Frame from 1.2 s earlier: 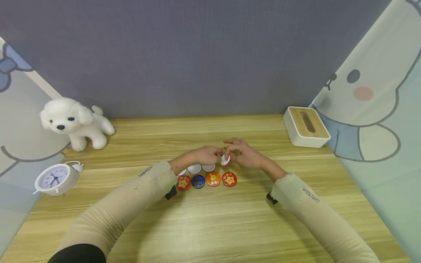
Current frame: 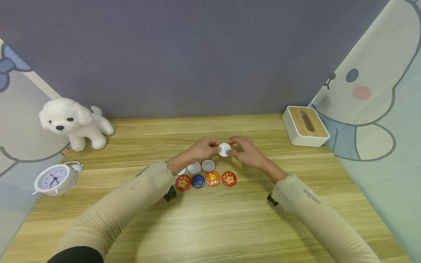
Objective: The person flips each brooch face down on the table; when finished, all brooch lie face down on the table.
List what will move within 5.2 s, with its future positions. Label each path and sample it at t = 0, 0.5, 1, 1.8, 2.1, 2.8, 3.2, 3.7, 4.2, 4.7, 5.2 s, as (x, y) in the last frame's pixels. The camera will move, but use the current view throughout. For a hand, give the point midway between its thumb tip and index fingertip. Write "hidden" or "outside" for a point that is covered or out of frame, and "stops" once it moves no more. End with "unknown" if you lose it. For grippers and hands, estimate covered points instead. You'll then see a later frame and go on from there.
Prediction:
small red-orange brooch with white back: (224, 150) (223, 150) (225, 156) (224, 162) (223, 162) (222, 163) stops
left hand: (221, 150) (219, 153) (222, 154) (219, 161) (219, 161) (217, 162) (217, 163) (214, 156) (190, 158) (172, 183) (173, 187)
right hand: (227, 150) (228, 153) (229, 155) (226, 161) (226, 160) (224, 161) (224, 161) (225, 160) (222, 157) (191, 175) (185, 189)

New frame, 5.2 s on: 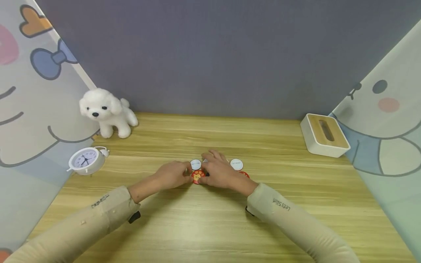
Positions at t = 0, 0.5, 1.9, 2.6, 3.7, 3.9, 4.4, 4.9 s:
right hand: (200, 182) (200, 182) (200, 180) (199, 180) (200, 172) stops

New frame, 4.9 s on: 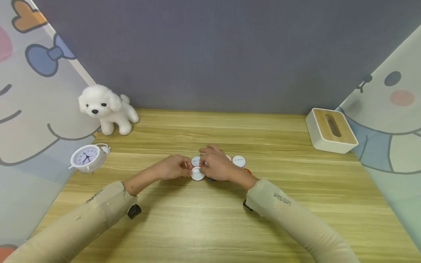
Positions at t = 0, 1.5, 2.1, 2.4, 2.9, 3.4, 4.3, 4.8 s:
left hand: (189, 176) (188, 176) (189, 171) (194, 168) (207, 175) (208, 177) (208, 179) (208, 182)
right hand: (199, 173) (200, 172) (202, 167) (212, 165) (217, 176) stops

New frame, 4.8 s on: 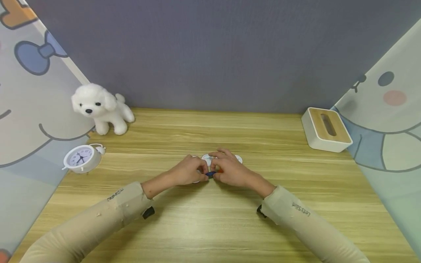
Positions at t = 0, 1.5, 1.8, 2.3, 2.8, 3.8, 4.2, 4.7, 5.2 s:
left hand: (206, 182) (206, 174) (206, 169) (204, 171) (203, 175) stops
right hand: (213, 178) (217, 170) (215, 162) (213, 167) (212, 167) (212, 173) stops

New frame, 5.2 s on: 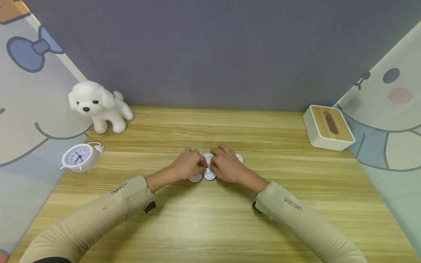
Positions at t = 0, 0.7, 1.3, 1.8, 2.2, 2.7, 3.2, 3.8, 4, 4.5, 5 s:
orange brooch with white back: (224, 174) (224, 174) (224, 174) (227, 172) (227, 172) (227, 172) (227, 173) (226, 172) (225, 170) (224, 170) (226, 164)
left hand: (205, 174) (207, 170) (219, 174) (219, 176) (219, 176) (221, 176) (222, 176) (221, 175) (218, 172) (217, 169) (219, 163)
right hand: (211, 172) (217, 168) (231, 174) (228, 176) (228, 176) (229, 178) (228, 178) (226, 175) (225, 174) (224, 176) (228, 169)

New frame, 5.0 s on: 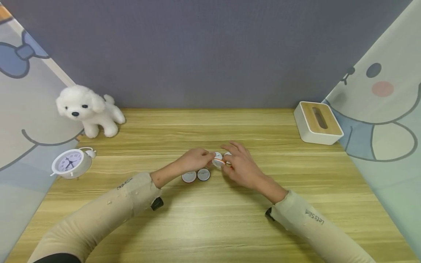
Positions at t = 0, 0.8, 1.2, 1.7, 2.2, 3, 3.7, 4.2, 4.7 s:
orange brooch with white back: (218, 163) (219, 161) (220, 161) (219, 165) (218, 167) (218, 172) stops
left hand: (212, 162) (215, 168) (214, 167) (214, 170) stops

